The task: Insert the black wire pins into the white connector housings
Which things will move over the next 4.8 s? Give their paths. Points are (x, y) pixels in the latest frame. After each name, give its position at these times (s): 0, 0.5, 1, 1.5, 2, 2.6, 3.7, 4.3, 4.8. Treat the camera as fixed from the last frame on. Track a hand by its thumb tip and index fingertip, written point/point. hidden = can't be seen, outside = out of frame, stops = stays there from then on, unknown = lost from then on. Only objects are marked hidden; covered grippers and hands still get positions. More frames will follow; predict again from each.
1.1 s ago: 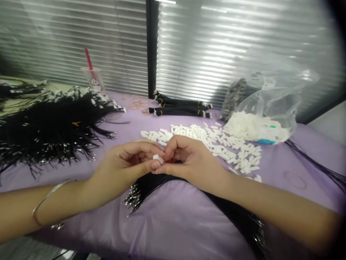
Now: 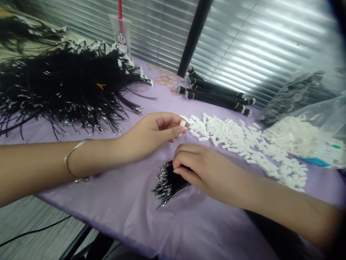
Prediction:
white connector housing: (183, 126) (186, 134) (185, 135) (184, 136) (185, 138) (184, 142) stops
black wires with metal pins: hidden (193, 148) (192, 146) (191, 147) (190, 149) (190, 151) (186, 149) stops
left hand: (187, 131)/(188, 134) (190, 136)/(191, 139) (187, 136)/(190, 137) (188, 137)/(190, 137) (189, 141)/(190, 141) (189, 144)/(190, 144) (189, 145)/(187, 144) (187, 142)/(187, 141) (186, 143)/(188, 142)
right hand: (179, 168)/(180, 174) (196, 149)/(192, 149) (198, 149)/(199, 155) (198, 151)/(198, 157) (197, 153)/(197, 159) (197, 157)/(198, 161) (190, 152)/(190, 159) (193, 154)/(189, 149) (182, 171)/(180, 174)

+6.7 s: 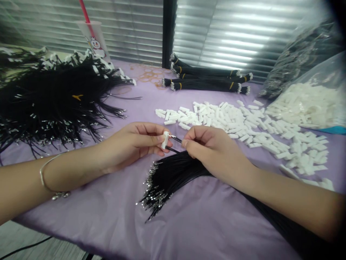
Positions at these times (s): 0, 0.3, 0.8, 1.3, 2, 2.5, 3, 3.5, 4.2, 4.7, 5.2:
white connector housing: (165, 140) (165, 140) (165, 140) (164, 142) (165, 148) (166, 149) (169, 146) (187, 126) (313, 121) outside hidden
black wires with metal pins: (177, 145) (177, 146) (177, 146) (177, 146) (174, 146) (174, 146) (179, 149) (198, 133) (272, 149) hidden hidden
left hand: (168, 139)/(174, 139) (168, 140)/(173, 140) (168, 140)/(173, 140) (169, 142)/(172, 144) (171, 148)/(174, 149) (173, 150)/(174, 152) (173, 147)/(174, 144) (177, 193)/(190, 174) (197, 184)/(200, 153) (194, 181)/(198, 153) (195, 185)/(200, 155)
right hand: (184, 145)/(189, 152) (186, 145)/(188, 151) (185, 144)/(188, 151) (183, 147)/(187, 153) (181, 147)/(182, 154) (180, 147)/(181, 155) (170, 156)/(181, 156) (182, 129)/(184, 143) (279, 126)/(268, 134) unknown

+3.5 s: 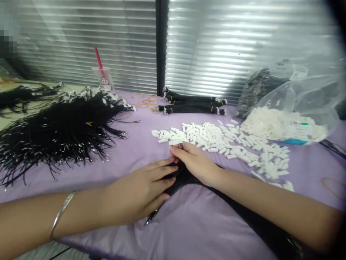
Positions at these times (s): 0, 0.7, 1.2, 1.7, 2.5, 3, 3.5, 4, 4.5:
white connector housing: (175, 143) (248, 138) (288, 99) (334, 53) (160, 122) stops
black wires with metal pins: (181, 148) (226, 157) hidden hidden (186, 118) stops
left hand: (168, 196)/(178, 182) (185, 190)/(187, 165) (183, 188)/(186, 165) (183, 191)/(187, 166) (174, 159)/(170, 162) (161, 142)/(163, 141) (154, 134)/(159, 135) (159, 146)/(162, 139) (160, 146)/(165, 139)
right hand: (170, 146)/(173, 156) (227, 142)/(225, 147) unknown

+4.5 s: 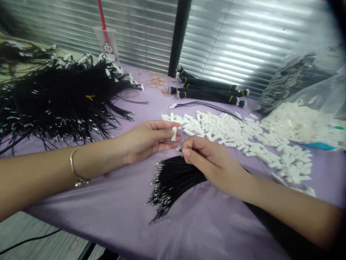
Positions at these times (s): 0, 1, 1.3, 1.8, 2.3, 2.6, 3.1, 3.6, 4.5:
white connector housing: (174, 134) (178, 137) (178, 141) (178, 142) (174, 136) (172, 136) (174, 139) stops
left hand: (176, 133)/(182, 127) (182, 139)/(186, 133) (185, 143)/(185, 139) (185, 145)/(185, 140) (182, 138)/(184, 134) (179, 137)/(181, 132) (181, 141)/(184, 138) (180, 139)/(183, 135) (180, 140)/(189, 137)
right hand: (185, 149)/(187, 159) (187, 148)/(191, 155) (185, 151)/(188, 158) (185, 150)/(187, 157) (183, 146)/(187, 154) (186, 147)/(183, 149) (185, 148)/(184, 152) (187, 150)/(187, 153) (177, 156)/(179, 156)

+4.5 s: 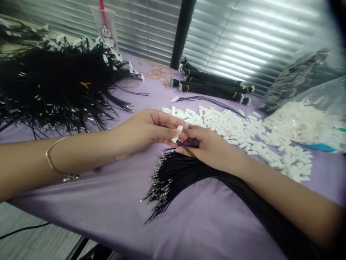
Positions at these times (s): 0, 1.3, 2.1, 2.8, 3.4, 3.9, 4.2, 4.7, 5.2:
white connector housing: (177, 134) (179, 124) (181, 129) (181, 136) (178, 137) (175, 133) (176, 133) (176, 133) (180, 136)
black wires with metal pins: (187, 149) (188, 139) (188, 142) (187, 147) (182, 145) (187, 139) (188, 140) (187, 139) (186, 143)
left hand: (182, 135)/(192, 131) (182, 125)/(187, 118) (183, 131)/(187, 125) (184, 137)/(188, 132) (184, 140)/(187, 134) (181, 134)/(183, 128) (181, 135)/(184, 128) (182, 134)/(183, 129) (185, 137)/(187, 132)
right hand: (177, 151)/(180, 151) (199, 128)/(201, 135) (199, 131)/(202, 137) (198, 133)/(200, 142) (189, 135)/(189, 143) (181, 170)/(181, 172) (183, 166)/(184, 170) (180, 166)/(184, 169) (194, 138)/(195, 143)

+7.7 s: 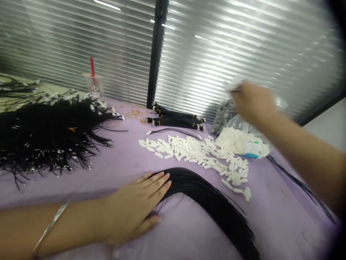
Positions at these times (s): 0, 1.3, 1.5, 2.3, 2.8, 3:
white connector housing: (234, 87) (145, 127) stops
white connector housing: hidden (141, 142) (141, 145) (142, 150) (146, 154) (146, 154)
black wires with metal pins: (240, 90) (170, 129) stops
black wires with metal pins: hidden hidden hidden (146, 172) (155, 160) (155, 161)
left hand: (161, 219)/(173, 186) (146, 145)/(146, 143) (143, 143)/(146, 143) (146, 148)/(149, 147) (148, 152)/(151, 151) (148, 152)/(151, 150)
right hand: (228, 90)/(222, 97) (143, 147)/(147, 144) (148, 154)/(150, 152) (151, 171)/(150, 173) (158, 161)/(159, 166) (159, 162)/(160, 167)

